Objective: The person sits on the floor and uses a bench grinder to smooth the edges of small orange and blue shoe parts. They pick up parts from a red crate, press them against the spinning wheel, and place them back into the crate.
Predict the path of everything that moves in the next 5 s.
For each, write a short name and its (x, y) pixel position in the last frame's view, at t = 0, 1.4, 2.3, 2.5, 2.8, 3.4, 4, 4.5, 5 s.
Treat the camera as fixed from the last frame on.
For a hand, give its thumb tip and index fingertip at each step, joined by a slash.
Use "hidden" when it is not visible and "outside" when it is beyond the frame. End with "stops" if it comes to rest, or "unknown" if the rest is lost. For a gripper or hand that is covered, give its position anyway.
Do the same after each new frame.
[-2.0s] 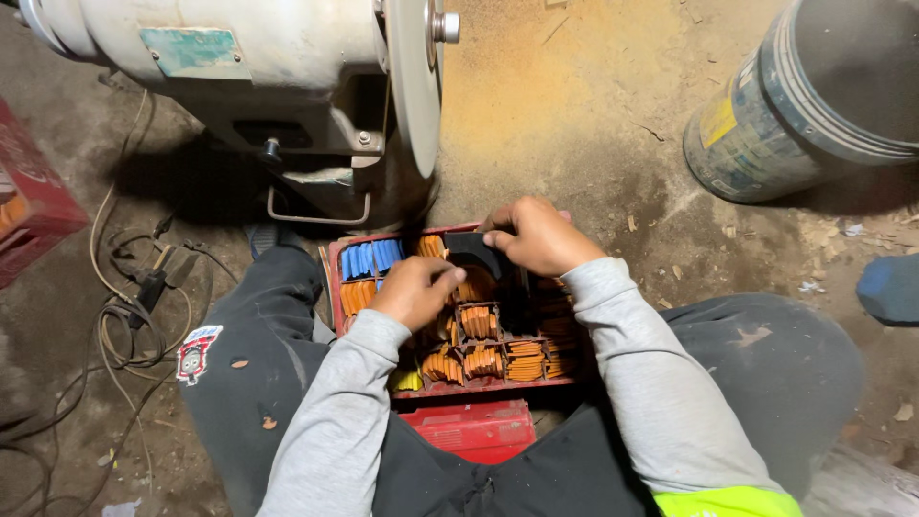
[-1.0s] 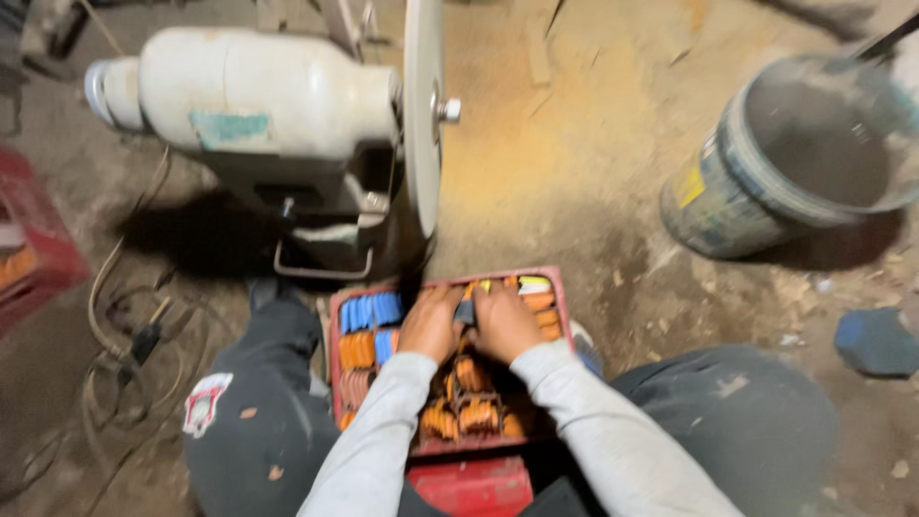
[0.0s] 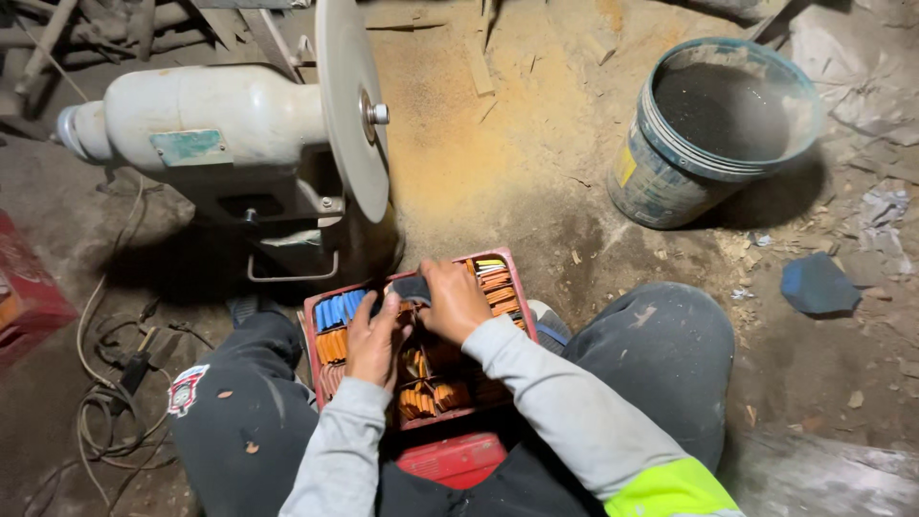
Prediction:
thick stack of orange shoe parts with a black face: (411, 292) (407, 332) (412, 325) (420, 331) (458, 280) (425, 329) hidden hidden hidden
left hand: (392, 298)/(382, 288) (393, 307)/(400, 285) (400, 302)/(395, 289) (419, 305)/(415, 293) (415, 292)/(411, 279) (419, 318)/(422, 318) (466, 328)/(445, 315) (482, 325)/(456, 312) (494, 330)/(463, 304)
right hand: (425, 306)/(427, 273) (420, 310)/(408, 275) (416, 355)/(419, 294) (418, 356)/(426, 310) (465, 309)/(471, 262) (436, 349)/(427, 309) (492, 283)/(495, 256) (490, 343)/(480, 332) (489, 346)/(485, 336)

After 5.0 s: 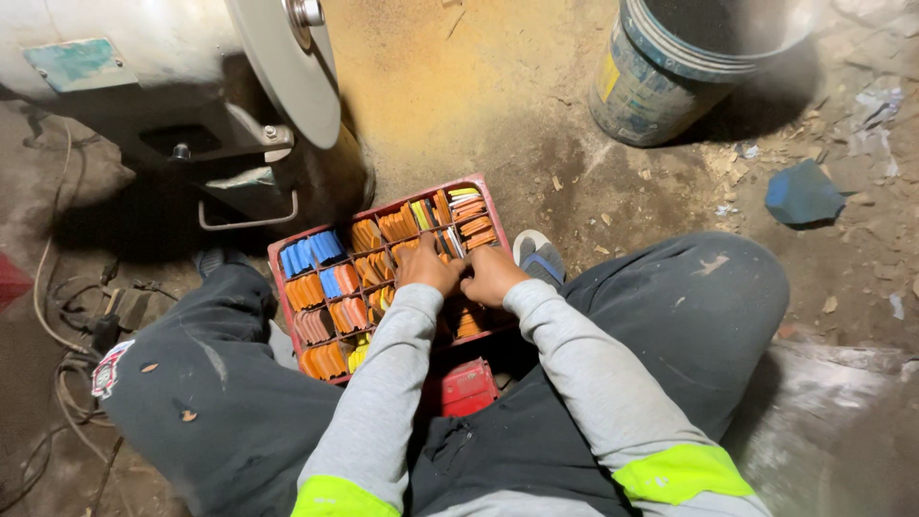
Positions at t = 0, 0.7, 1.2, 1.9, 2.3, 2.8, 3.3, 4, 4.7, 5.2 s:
left hand: (467, 262)/(433, 236) (475, 268)/(451, 245) (461, 285)/(455, 263) (441, 260)/(436, 238) (450, 314)/(450, 302) (445, 332)/(448, 319) (449, 327)/(448, 319) (448, 323)/(449, 307) stops
right hand: (462, 279)/(457, 269) (494, 237)/(499, 239) (479, 269)/(480, 259) (487, 253)/(492, 244) (489, 251)/(490, 243) (495, 301)/(492, 296) (487, 301)/(477, 295) (487, 315)/(477, 305) (502, 293)/(493, 295) (492, 302)/(480, 303)

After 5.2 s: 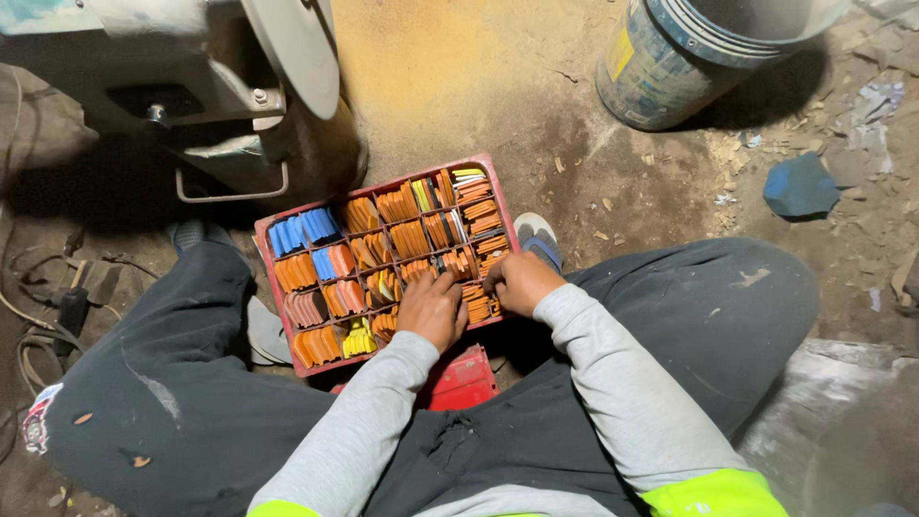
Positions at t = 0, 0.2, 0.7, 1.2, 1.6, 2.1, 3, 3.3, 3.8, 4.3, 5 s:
left hand: (462, 304)/(456, 295) (465, 299)/(463, 295) (456, 299)/(459, 293) (456, 305)/(454, 286) (451, 288)/(447, 277) (432, 281)/(434, 268) (453, 319)/(466, 294) (459, 317)/(465, 292) (458, 318)/(456, 308) (462, 309)/(454, 307) (459, 310)/(454, 304)
right hand: (501, 286)/(489, 286) (501, 288)/(489, 285) (493, 289)/(483, 282) (485, 293)/(471, 280) (476, 295)/(468, 288) (507, 268)/(502, 247) (506, 259)/(502, 238) (503, 263)/(499, 245) (497, 267)/(495, 248) (494, 270)/(493, 249) (506, 252)/(503, 228)

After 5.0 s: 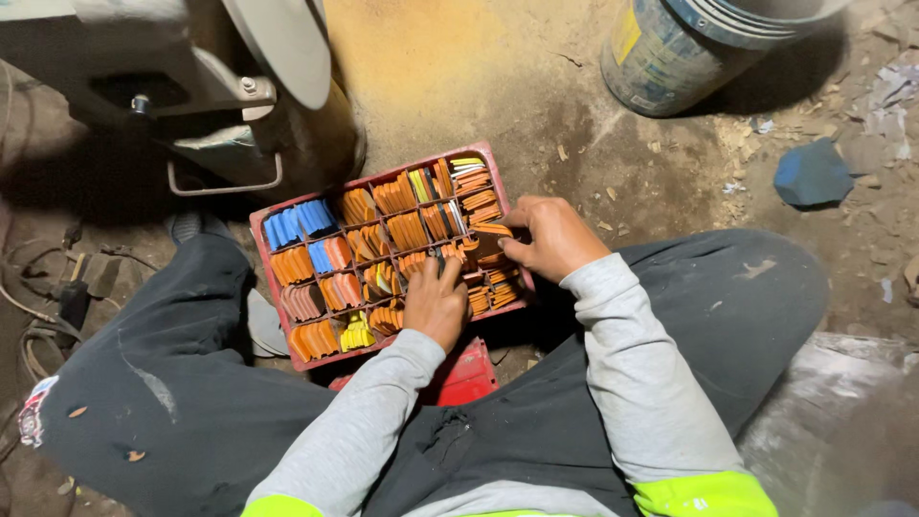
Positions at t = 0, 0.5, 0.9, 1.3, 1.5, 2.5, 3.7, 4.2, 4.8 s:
thin stack of curved orange shoe parts with a grey face: (490, 233) (469, 263) (445, 279) (448, 249) (432, 280) (391, 252) (394, 218) (404, 230) (404, 230)
left hand: (462, 300)/(457, 294) (450, 278)/(442, 264) (434, 256)/(425, 249) (449, 276)/(431, 240) (441, 311)/(434, 278) (370, 224)/(380, 210) (364, 222)/(368, 215) (456, 286)/(457, 274) (469, 303)/(473, 297)
right hand: (507, 243)/(505, 218) (483, 272)/(479, 253) (447, 279)/(447, 288) (463, 250)/(459, 262) (450, 272)/(448, 254) (403, 287)/(424, 272) (413, 246)/(393, 221) (481, 189)/(492, 181) (517, 305)/(515, 299)

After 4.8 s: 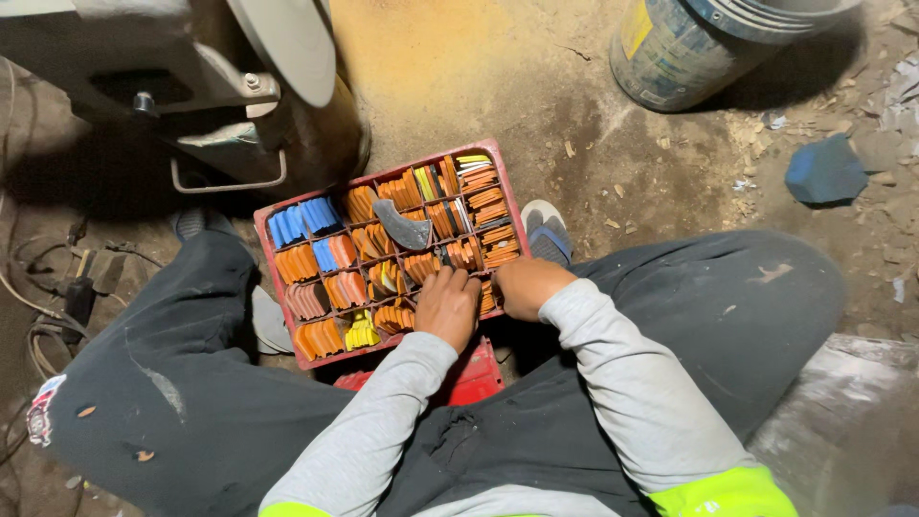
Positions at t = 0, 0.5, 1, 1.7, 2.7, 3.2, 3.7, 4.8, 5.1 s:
left hand: (468, 298)/(472, 292) (465, 291)/(464, 289) (460, 293)/(461, 289) (463, 282)/(462, 282) (459, 277)/(456, 272) (458, 281)/(463, 270) (463, 297)/(462, 294) (455, 311)/(454, 308) (459, 313)/(453, 306)
right hand: (515, 299)/(514, 293) (514, 302)/(510, 295) (508, 308)/(479, 291) (518, 318)/(488, 283) (522, 281)/(508, 273) (501, 304)/(499, 289) (511, 318)/(495, 275) (516, 303)/(494, 277) (542, 245)/(530, 240)

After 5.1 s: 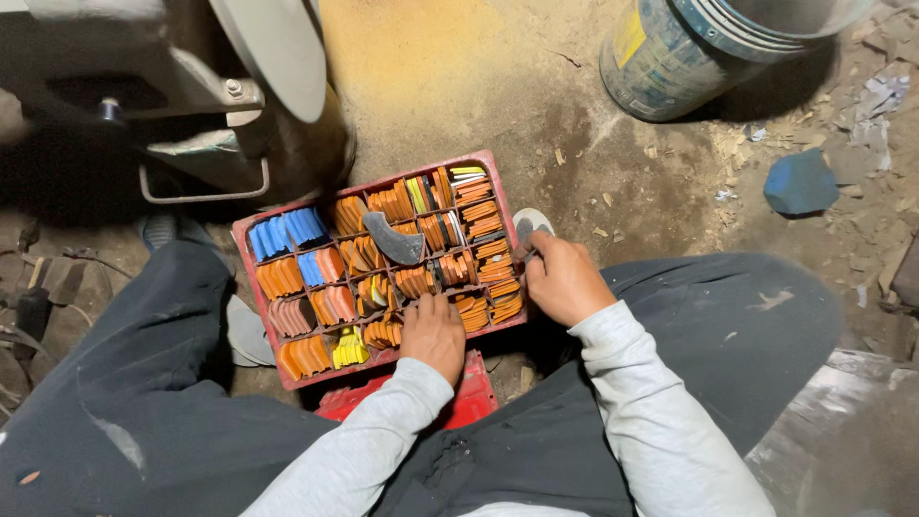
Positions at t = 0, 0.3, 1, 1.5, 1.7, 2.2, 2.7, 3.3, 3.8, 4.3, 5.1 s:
left hand: (449, 325)/(444, 318) (449, 336)/(444, 319) (449, 332)/(444, 313) (449, 331)/(445, 318) (449, 332)/(446, 315) (447, 335)/(447, 311) (444, 332)/(443, 314) (447, 332)/(443, 312) (449, 332)/(446, 321) (457, 321)/(455, 304) (425, 304)/(439, 282)
right hand: (537, 260)/(524, 254) (513, 310)/(495, 292) (491, 347)/(485, 292) (488, 344)/(482, 293) (491, 336)/(476, 295) (483, 338)/(472, 301) (483, 346)/(475, 292) (477, 337)/(477, 306) (470, 340)/(486, 290) (474, 338)/(469, 301) (484, 328)/(462, 297)

